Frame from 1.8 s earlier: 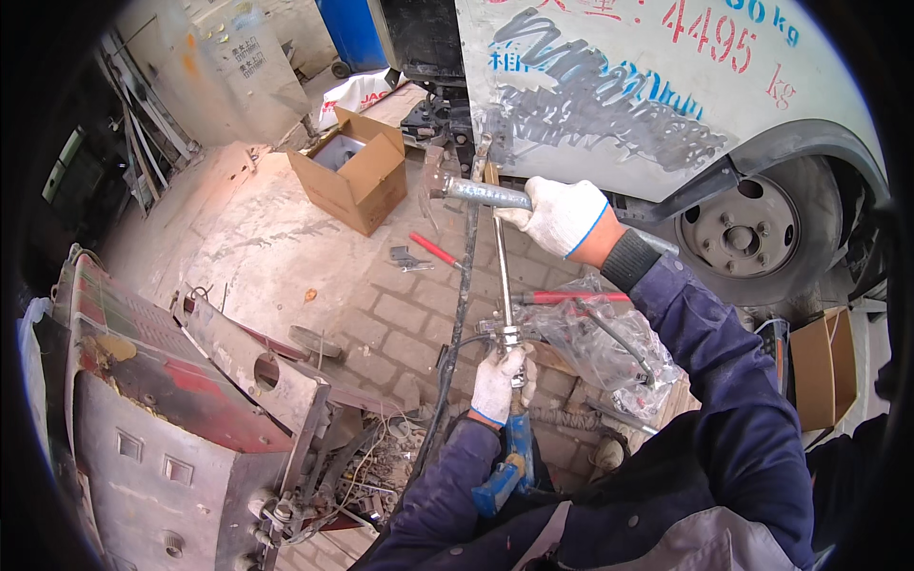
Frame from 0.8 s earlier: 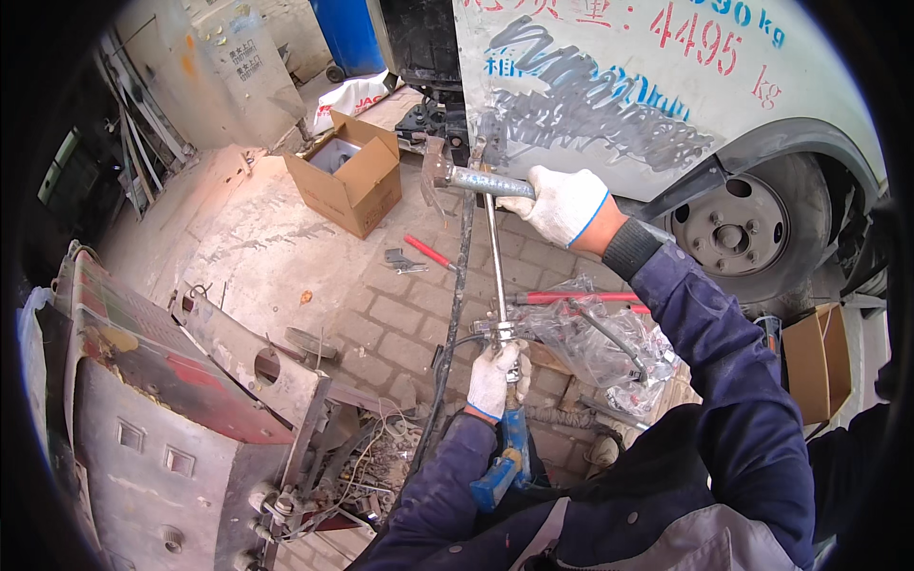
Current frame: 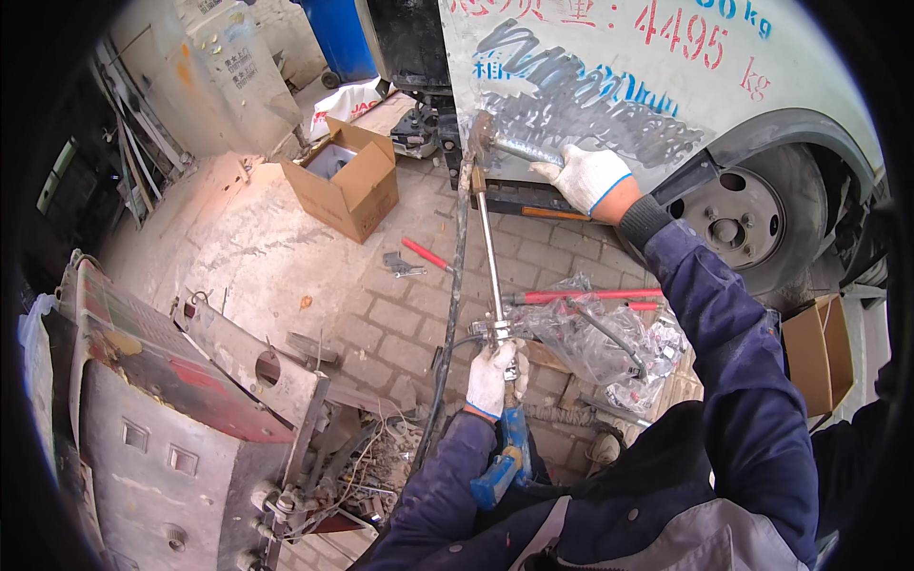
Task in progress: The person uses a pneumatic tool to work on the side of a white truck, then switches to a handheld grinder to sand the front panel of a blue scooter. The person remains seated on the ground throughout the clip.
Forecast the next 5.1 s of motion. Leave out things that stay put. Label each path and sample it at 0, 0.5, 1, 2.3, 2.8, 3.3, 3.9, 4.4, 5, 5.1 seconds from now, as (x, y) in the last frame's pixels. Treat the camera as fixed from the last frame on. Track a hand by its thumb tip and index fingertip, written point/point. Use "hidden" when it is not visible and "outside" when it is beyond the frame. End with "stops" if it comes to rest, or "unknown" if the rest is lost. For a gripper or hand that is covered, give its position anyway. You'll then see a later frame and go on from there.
claw hammer with metal handle: (546, 157) (539, 164) (529, 180) (631, 359) (645, 416) stops
slide-hammer dent puller with blue pistol grip: (503, 343) (502, 342) (502, 342) (499, 380) (504, 374) (541, 366) (517, 388) (545, 396) (523, 396) (522, 398)
left hand: (508, 341)/(518, 344) (507, 344)/(517, 344) (506, 341)/(517, 344) (491, 349)/(501, 366) (506, 355)/(511, 367) (551, 362)/(552, 365) (519, 374)/(530, 376) (541, 398)/(538, 399) (489, 94)/(445, 42) (513, 64)/(463, 7)
right hand: (550, 180)/(537, 166) (550, 178)/(530, 166) (522, 193)/(554, 187) (623, 370)/(638, 367) (651, 386)/(655, 384) (563, 338)/(550, 324) (502, 363)/(500, 363) (533, 365)/(524, 375) (517, 364)/(515, 370) (515, 368)/(512, 371)

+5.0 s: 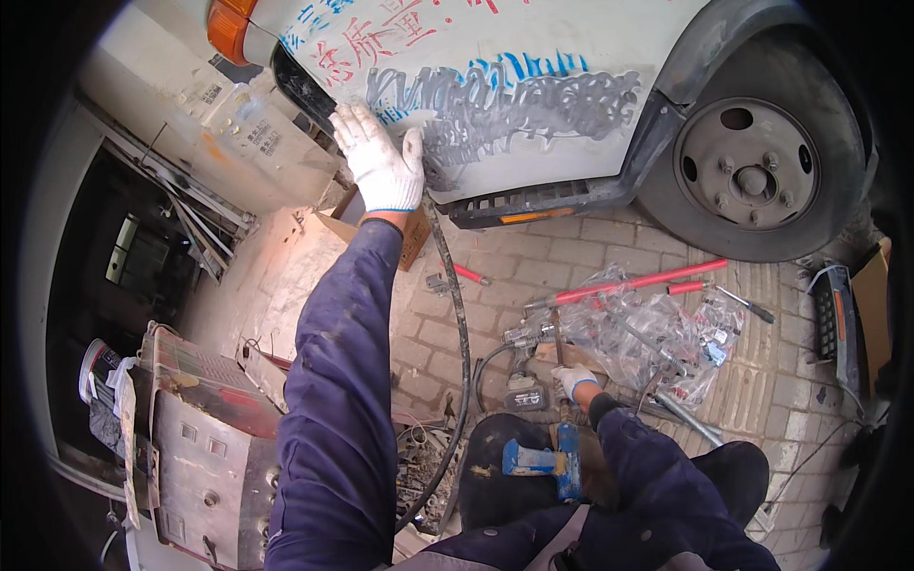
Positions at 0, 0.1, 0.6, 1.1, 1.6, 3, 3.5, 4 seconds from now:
slide-hammer dent puller with blue pistol grip: (564, 400) (564, 402) (565, 399) (562, 395) (559, 388) (643, 346) (502, 387) (491, 358)
left hand: (415, 129)/(354, 104) (418, 94)/(349, 70) (488, 159)/(433, 125) (476, 62)/(416, 16) (535, 268)/(539, 226) (542, 438)/(554, 383) (468, 533)/(475, 465) (488, 517)/(468, 455)
right hand: (554, 368)/(556, 373) (553, 372)/(554, 375) (554, 364)/(557, 365) (548, 368)/(554, 369) (554, 358)/(549, 367) (692, 288)/(681, 287) (534, 195)/(496, 253) (489, 190)/(468, 241)

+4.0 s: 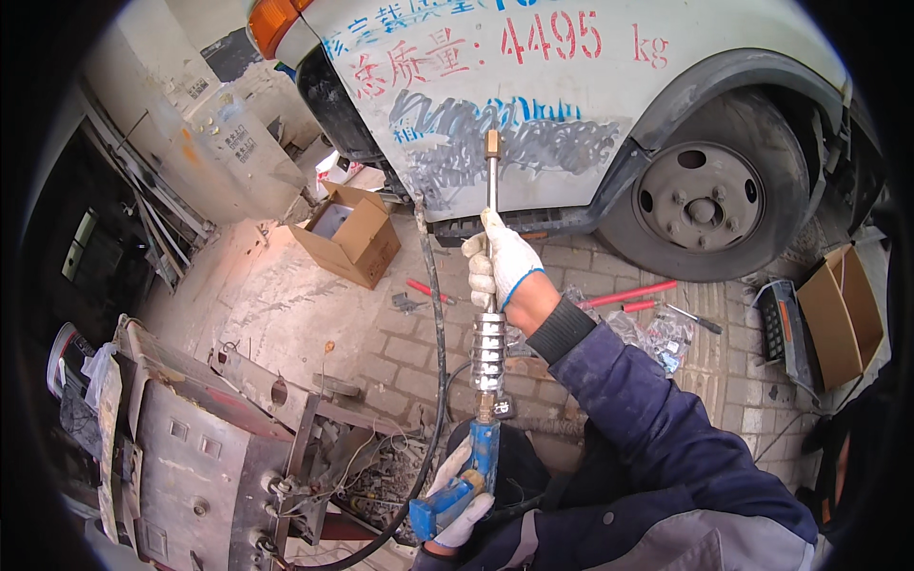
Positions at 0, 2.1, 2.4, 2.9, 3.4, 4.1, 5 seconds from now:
left hand: (492, 503)/(464, 449) (502, 493)/(478, 456) (494, 494)/(469, 459) (492, 492)/(471, 460) (491, 487)/(470, 456) (499, 485)/(473, 459) (485, 487)/(459, 460)
right hand: (490, 209)/(470, 252) (480, 256)/(472, 292) (473, 227)/(467, 251) (474, 218)/(470, 238) (495, 200)/(477, 227) (505, 131)/(483, 155) (488, 129)/(474, 155)

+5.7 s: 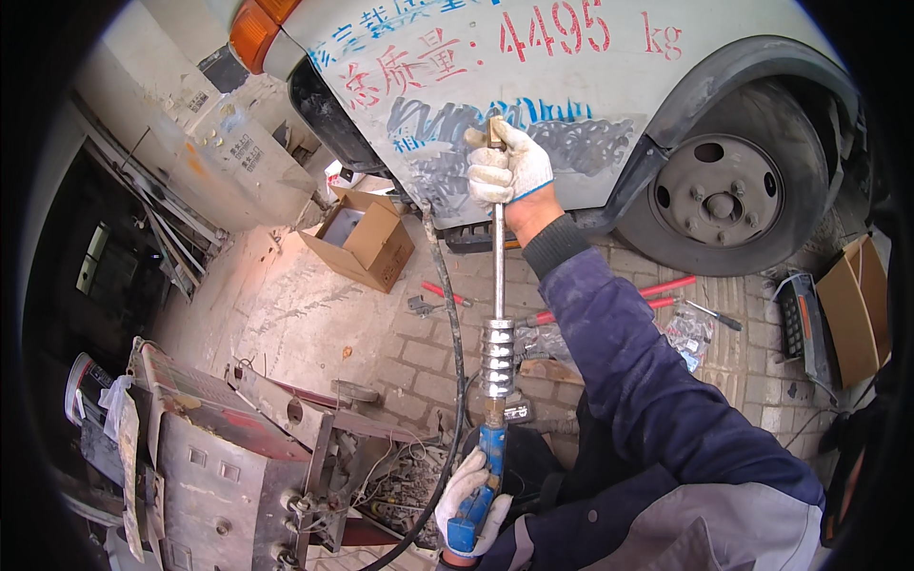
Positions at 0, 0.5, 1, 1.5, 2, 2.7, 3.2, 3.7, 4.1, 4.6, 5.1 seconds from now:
right hand: (501, 120)/(473, 136) (497, 120)/(466, 137) (499, 134)/(469, 161) (480, 228)/(476, 253) (482, 262)/(483, 280) (503, 109)/(488, 135) (508, 105)/(497, 129) (469, 130)/(467, 141) (461, 135)/(453, 140) (461, 131)/(451, 139) (466, 232)/(462, 257)

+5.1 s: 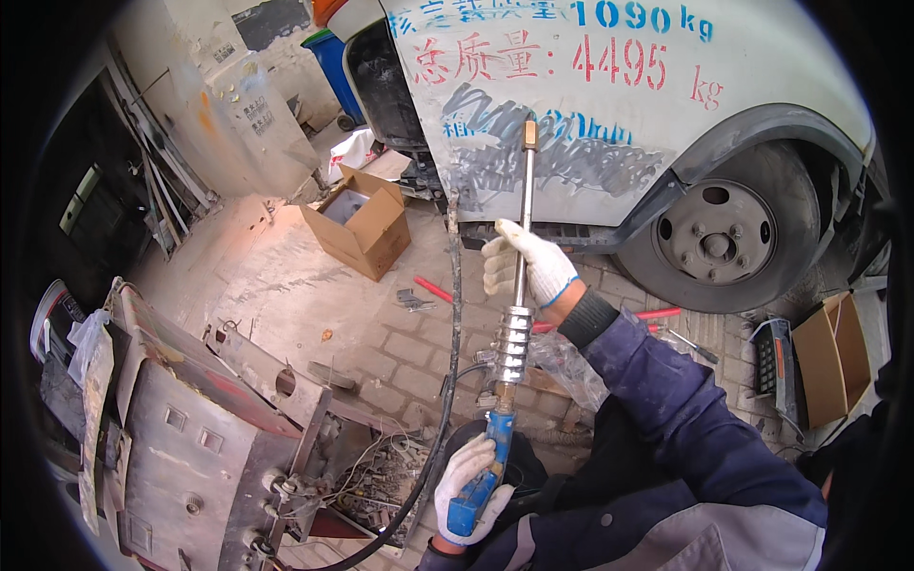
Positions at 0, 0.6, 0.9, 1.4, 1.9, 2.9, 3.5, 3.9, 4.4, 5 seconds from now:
slide-hammer dent puller with blue pistol grip: (513, 344) (512, 356) (514, 354) (509, 344) (509, 344) (507, 344) (477, 348) (480, 343) stops
left hand: (514, 487)/(491, 454) (505, 491)/(487, 468) (506, 488)/(487, 461) (504, 483)/(483, 458) (510, 481)/(496, 461) (495, 484)/(470, 456) (487, 488)/(463, 465) (491, 483)/(466, 459) (496, 483)/(471, 461) (498, 483)/(474, 458)
right hand: (501, 225)/(489, 249) (499, 290)/(497, 305) (504, 204)/(500, 219) (531, 161)/(515, 182) (539, 116)/(527, 140) (529, 113)/(510, 136) (452, 154)/(455, 165) (456, 150)/(458, 163) (457, 147)/(456, 160) (459, 234)/(456, 261)

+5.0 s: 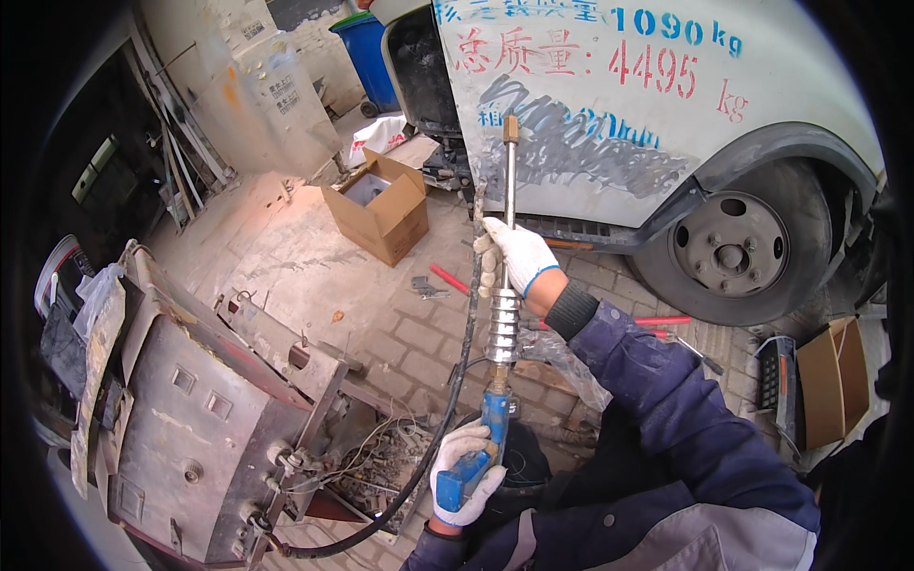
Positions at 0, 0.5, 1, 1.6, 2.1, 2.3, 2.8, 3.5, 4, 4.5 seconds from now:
right hand: (487, 220)/(482, 246) (488, 221)/(482, 253) (488, 223)/(481, 253) (483, 233)/(478, 246) (485, 221)/(477, 239) (478, 269)/(474, 278) (506, 129)/(494, 143) (502, 113)/(494, 136) (514, 108)/(507, 136) (495, 116)/(483, 136)

